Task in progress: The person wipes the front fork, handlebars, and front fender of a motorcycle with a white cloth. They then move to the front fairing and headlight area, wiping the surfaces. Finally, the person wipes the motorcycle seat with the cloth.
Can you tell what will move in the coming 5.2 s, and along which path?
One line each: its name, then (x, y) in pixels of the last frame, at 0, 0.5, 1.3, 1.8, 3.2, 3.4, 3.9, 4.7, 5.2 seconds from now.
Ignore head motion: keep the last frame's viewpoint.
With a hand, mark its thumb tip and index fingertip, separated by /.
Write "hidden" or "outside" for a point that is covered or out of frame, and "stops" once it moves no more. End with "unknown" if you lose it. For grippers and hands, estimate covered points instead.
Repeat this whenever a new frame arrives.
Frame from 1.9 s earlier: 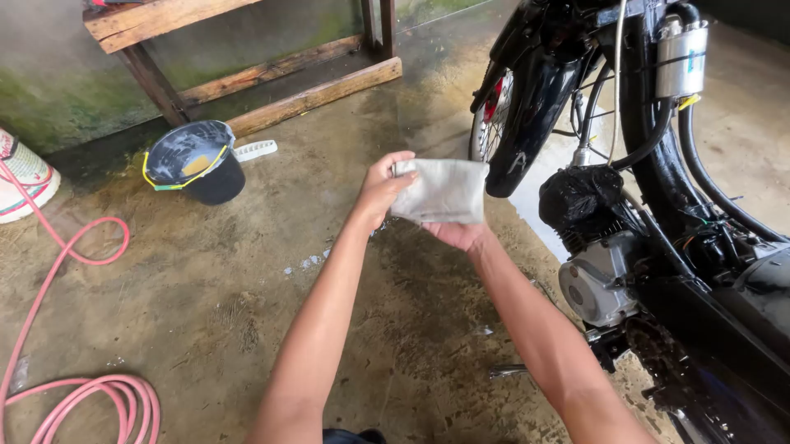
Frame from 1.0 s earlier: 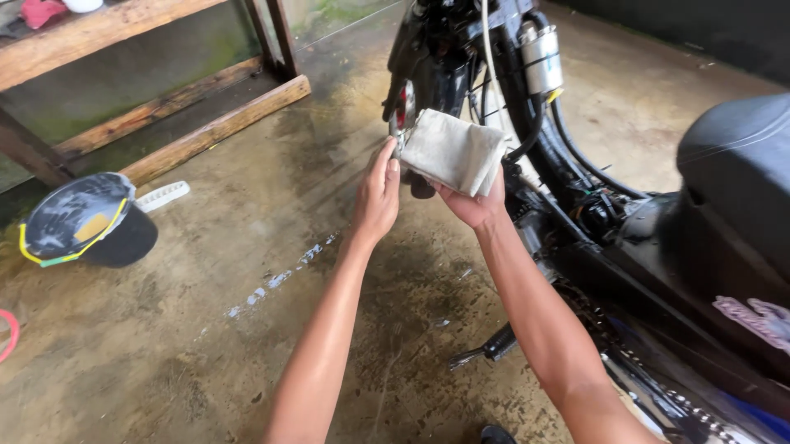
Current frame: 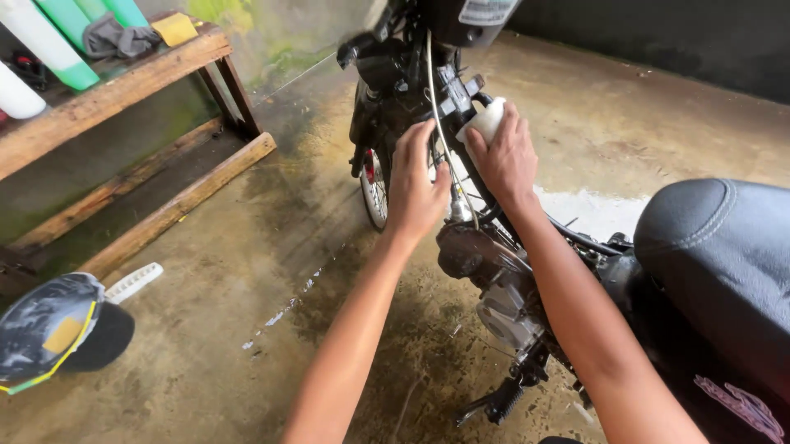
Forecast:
white cloth: (485, 123) (502, 146) (482, 144) (499, 137) (521, 92) (464, 98) (475, 95) (452, 81) (468, 83)
left hand: (442, 161)/(435, 116) (414, 137)/(410, 56) (441, 163)/(405, 116) (428, 153)/(415, 117) (420, 160)/(409, 125) (422, 163)/(411, 127) (415, 155)/(406, 117) (411, 160)/(401, 116) (417, 163)/(411, 121)
right hand: (468, 129)/(506, 105) (487, 156)/(527, 128) (469, 163)/(507, 123) (486, 161)/(518, 121) (524, 94)/(535, 64) (444, 108)/(468, 79) (476, 80)/(478, 80) (496, 32)/(470, 30) (426, 106)/(468, 62)

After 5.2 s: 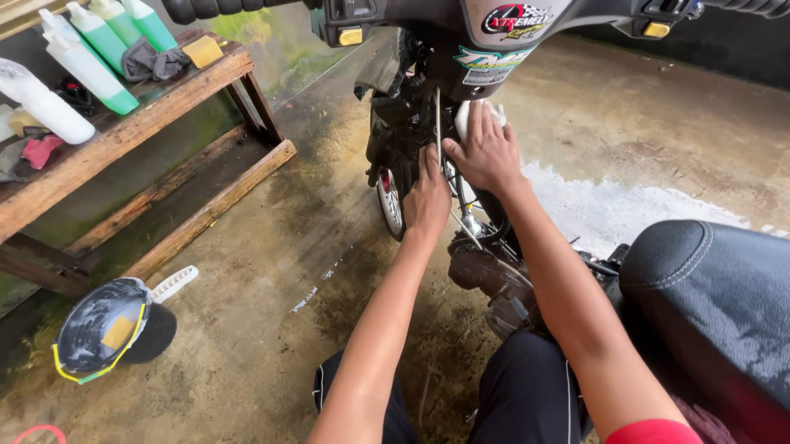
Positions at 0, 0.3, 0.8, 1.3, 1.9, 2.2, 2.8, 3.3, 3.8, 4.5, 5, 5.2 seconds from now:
white cloth: (475, 118) (470, 112) (501, 109) (471, 115) (462, 112) (468, 121) (473, 134) (457, 118) (463, 127) (464, 134) (476, 141) (455, 142)
left hand: (435, 178)/(431, 145) (437, 173)/(430, 143) (438, 175)/(427, 146) (440, 176)/(432, 147) (440, 174)/(433, 142) (440, 177)/(434, 143) (440, 176)/(433, 151) (441, 174)/(435, 145) (441, 174)/(437, 147) (443, 181)/(436, 149) (437, 184)/(432, 152) (443, 192)/(435, 162)
right hand: (443, 137)/(476, 100) (459, 119)/(479, 103) (508, 94)/(522, 72) (472, 95)/(473, 108) (486, 76)/(474, 72) (474, 99)/(474, 111) (475, 140)/(474, 124) (453, 116)/(482, 100) (474, 127)/(473, 109) (451, 141)/(482, 97) (477, 151)/(481, 124) (452, 159)/(458, 123)

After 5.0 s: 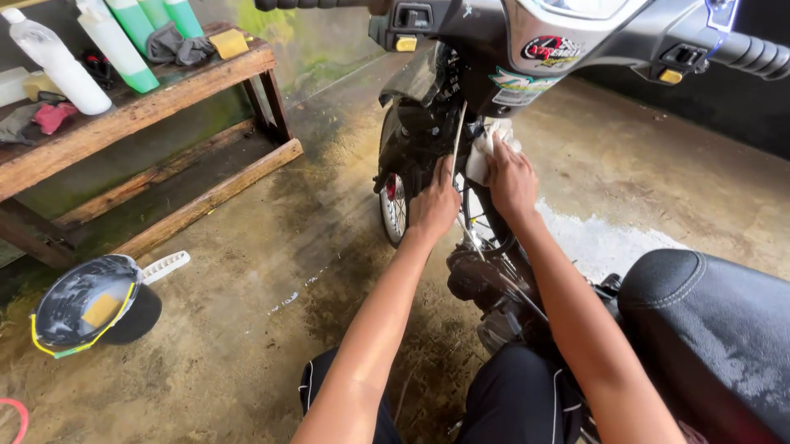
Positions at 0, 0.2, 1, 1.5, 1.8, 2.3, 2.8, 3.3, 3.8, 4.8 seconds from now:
white cloth: (490, 148) (470, 146) (503, 139) (420, 154) (465, 118) (461, 127) (471, 126) (389, 140) (415, 160) (440, 182)
left hand: (449, 186)/(447, 154) (453, 194)/(448, 164) (433, 164)/(418, 141) (400, 147)/(406, 150) (481, 115)/(458, 93) (469, 161)/(468, 131) (465, 162)/(469, 134) (384, 132)/(375, 140) (407, 167)/(390, 130) (467, 221)/(462, 182)
right hand: (490, 157)/(495, 132) (466, 162)/(475, 128) (523, 135)/(516, 126) (472, 164)/(484, 124) (485, 202)/(492, 161) (489, 197)/(498, 152) (490, 191)/(495, 149) (493, 189)/(493, 152) (490, 195)/(489, 161) (460, 190)/(451, 184)

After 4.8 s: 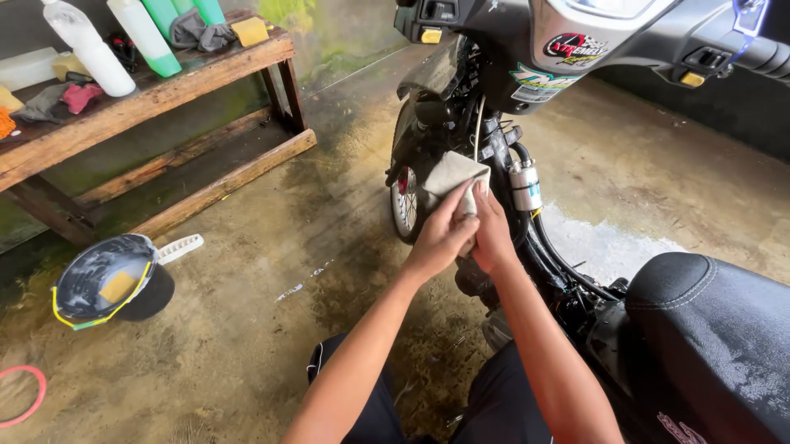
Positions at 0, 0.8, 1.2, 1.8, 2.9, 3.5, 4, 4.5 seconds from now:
white cloth: (454, 180) (487, 182) (489, 181) (465, 137) (398, 123) (406, 114) (420, 113) (407, 100)
left hand: (481, 220)/(477, 181) (442, 201)/(438, 186) (443, 197)/(437, 186) (450, 207)/(451, 193) (410, 130)/(408, 135) (439, 102)/(439, 116) (444, 97)/(439, 104) (437, 89)/(427, 122)
right hand: (474, 189)/(464, 183) (524, 164)/(494, 174) (531, 157)/(495, 179) (463, 151)/(479, 136) (501, 180)/(501, 164) (498, 195)/(492, 180) (502, 194)/(491, 180) (506, 193)/(492, 181)

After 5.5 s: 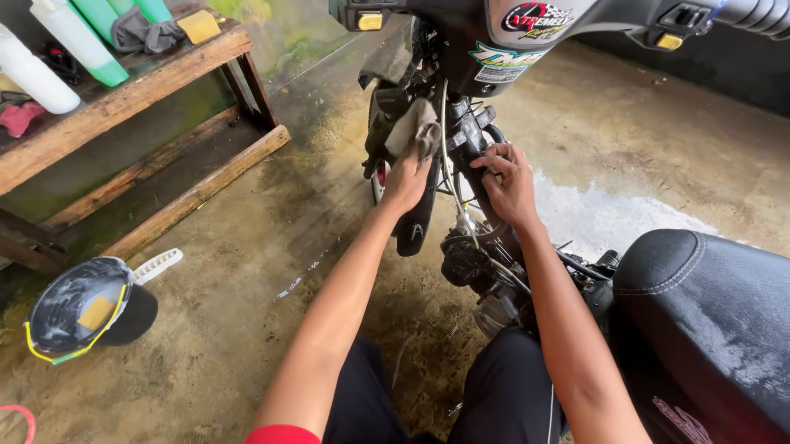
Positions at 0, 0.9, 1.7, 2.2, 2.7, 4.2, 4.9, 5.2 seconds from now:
white cloth: (415, 130) (408, 155) (505, 139) (457, 130) (496, 187) (496, 145) (515, 181) (547, 181)
left hand: (434, 156)/(433, 138) (402, 164)/(398, 166) (440, 175)/(439, 160) (440, 159)/(418, 138) (451, 172)/(449, 171) (439, 188)/(427, 150) (434, 179)/(429, 137) (436, 179)/(431, 137)
right hand: (489, 178)/(472, 167) (491, 188)/(472, 175) (507, 140)/(498, 144) (439, 155)/(461, 120) (483, 200)/(485, 195) (464, 166)/(490, 143) (491, 187)/(511, 183) (543, 158)/(539, 169)

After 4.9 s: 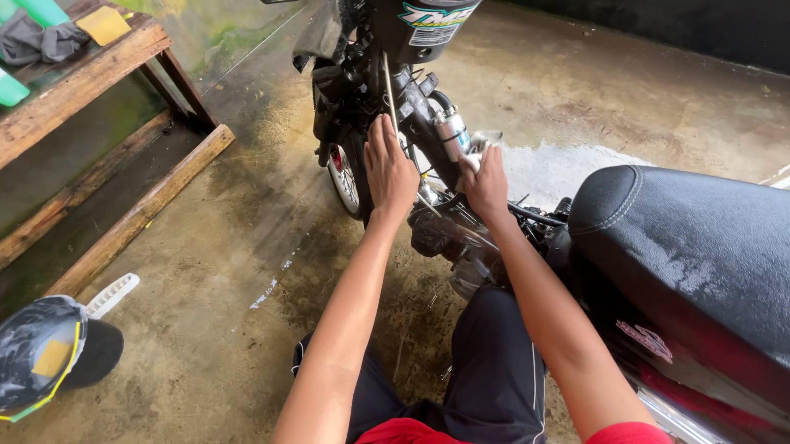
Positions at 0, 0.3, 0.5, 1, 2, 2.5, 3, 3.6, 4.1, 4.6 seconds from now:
white cloth: (479, 150) (507, 146) (477, 76) (451, 88) (431, 79) (448, 70) (425, 71) (451, 107) (458, 99) (424, 90)
left hand: (397, 157)/(387, 115) (399, 156)/(388, 114) (402, 159)/(390, 117) (405, 157)/(392, 116) (414, 154)/(396, 116) (413, 151)/(398, 112) (404, 148)/(394, 112) (408, 154)/(394, 117) stops
right hand: (456, 159)/(476, 152) (500, 123)/(499, 136) (434, 92)/(469, 63) (445, 99)/(445, 97) (463, 26)/(455, 33) (466, 52)/(448, 67) (458, 36)/(436, 29) (491, 73)/(465, 72) (471, 57)/(481, 64) (421, 117)/(425, 108)

